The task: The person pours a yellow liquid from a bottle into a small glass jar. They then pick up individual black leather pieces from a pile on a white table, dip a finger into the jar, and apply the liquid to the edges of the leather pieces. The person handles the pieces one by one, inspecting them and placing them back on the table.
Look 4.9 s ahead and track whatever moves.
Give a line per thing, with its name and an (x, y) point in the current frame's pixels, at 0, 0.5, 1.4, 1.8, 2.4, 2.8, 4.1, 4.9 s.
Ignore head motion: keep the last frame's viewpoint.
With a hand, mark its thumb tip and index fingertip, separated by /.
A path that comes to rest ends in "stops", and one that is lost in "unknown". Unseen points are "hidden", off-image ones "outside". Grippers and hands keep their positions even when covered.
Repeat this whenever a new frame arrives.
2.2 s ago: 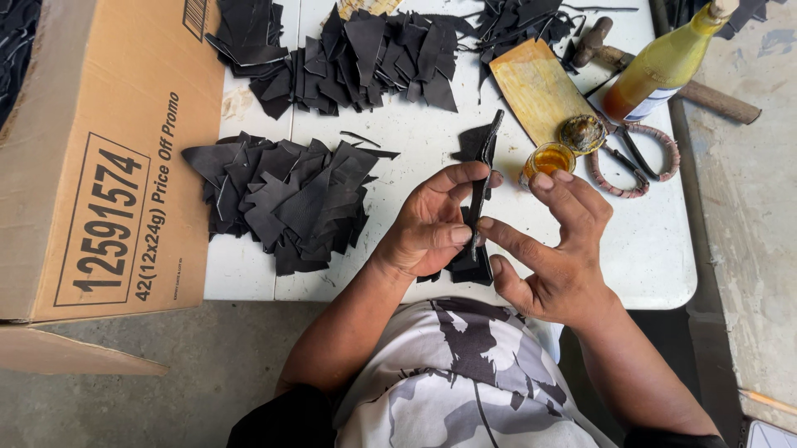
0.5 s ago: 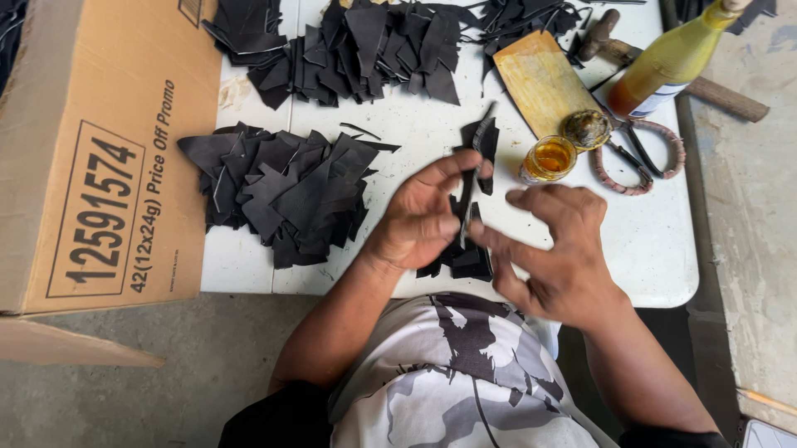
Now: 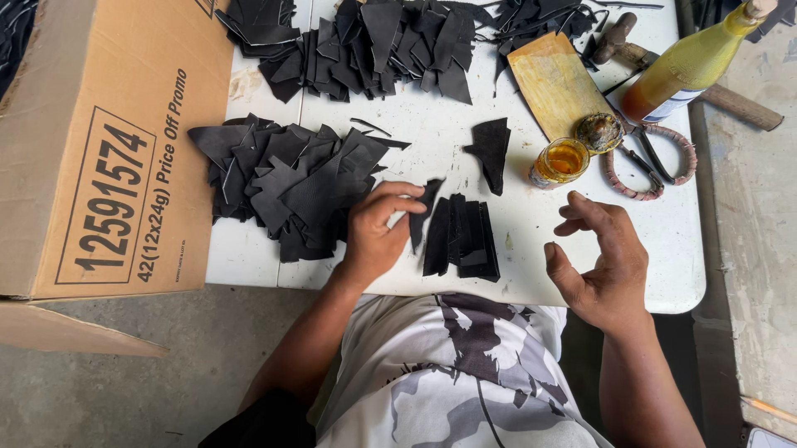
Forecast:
narrow black leather piece: (421, 212) (420, 254) (414, 291) stops
triangular black leather piece: (357, 158) (357, 158) (372, 184) (441, 183) (484, 164) (515, 201) (500, 213) (447, 175)
scissors with wrapped handles: (641, 152) (641, 152) (641, 152) (641, 152) (641, 152) (641, 152) (641, 152) (623, 164)
left hand: (409, 214)/(417, 209) (407, 259)/(434, 250) (365, 176)/(351, 148) (430, 172)/(413, 136) (456, 185)/(447, 174) (468, 208)/(463, 168) (482, 211)/(484, 191) (441, 176)/(450, 164)
right hand: (544, 246)/(574, 196) (547, 251)/(574, 202) (535, 195)/(562, 161) (540, 195)/(564, 166) (548, 209)/(626, 134) (530, 190)/(597, 112) (537, 196)/(595, 129) (664, 198)/(668, 109)

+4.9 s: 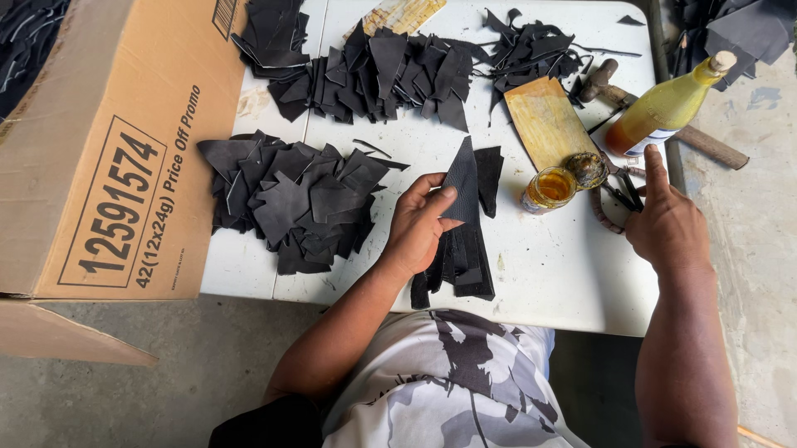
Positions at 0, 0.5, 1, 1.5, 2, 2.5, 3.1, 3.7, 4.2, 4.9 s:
triangular black leather piece: (461, 187) (469, 194) (417, 136) (470, 131) (465, 133) (515, 132) (516, 129) (513, 130) (466, 147) (486, 215)
yellow-stained rectangular sheet: (550, 126) (550, 126) (550, 126) (555, 125) (563, 85) (552, 145) (549, 145) (547, 149) (544, 86) (559, 91)
scissors with wrapped handles: (619, 187) (623, 186) (632, 188) (658, 186) stops
left hand: (449, 191)/(457, 181) (443, 191)/(463, 181) (403, 145)/(400, 133) (461, 130)/(468, 112) (450, 136)/(452, 121) (509, 121)/(496, 66) (508, 111)/(495, 60) (503, 116)/(493, 65) (454, 135)/(452, 128) (476, 212)/(488, 181)
right hand: (650, 225)/(654, 145) (646, 225)/(655, 145) (648, 224)/(667, 153) (566, 148)/(600, 65) (588, 87)/(625, 13) (561, 112)/(571, 25) (563, 112)/(570, 25) (560, 115)/(564, 32) (566, 58)/outside (555, 254)/(543, 194)

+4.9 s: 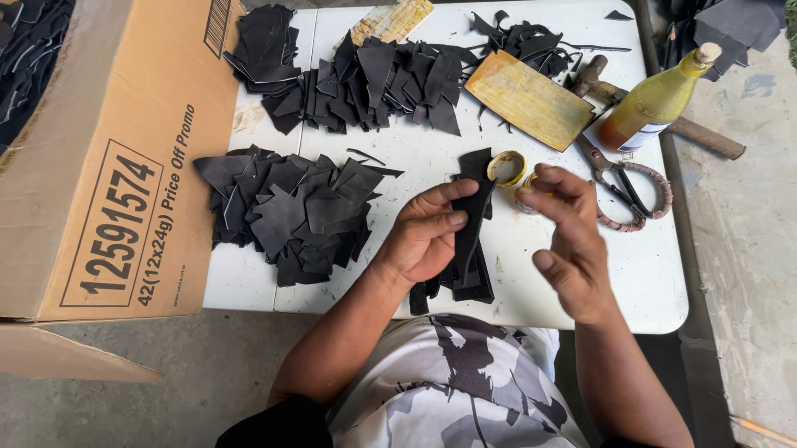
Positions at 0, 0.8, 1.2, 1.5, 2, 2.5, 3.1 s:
triangular black leather piece: (471, 221) (475, 225) (471, 224) (467, 216) (456, 207) (458, 212) (471, 213)
right hand: (535, 258)/(522, 199) (516, 247)/(520, 190) (505, 246)/(506, 201) (503, 263)/(501, 227) (548, 210)/(551, 189) (550, 201)/(552, 182) (490, 289)/(474, 247)

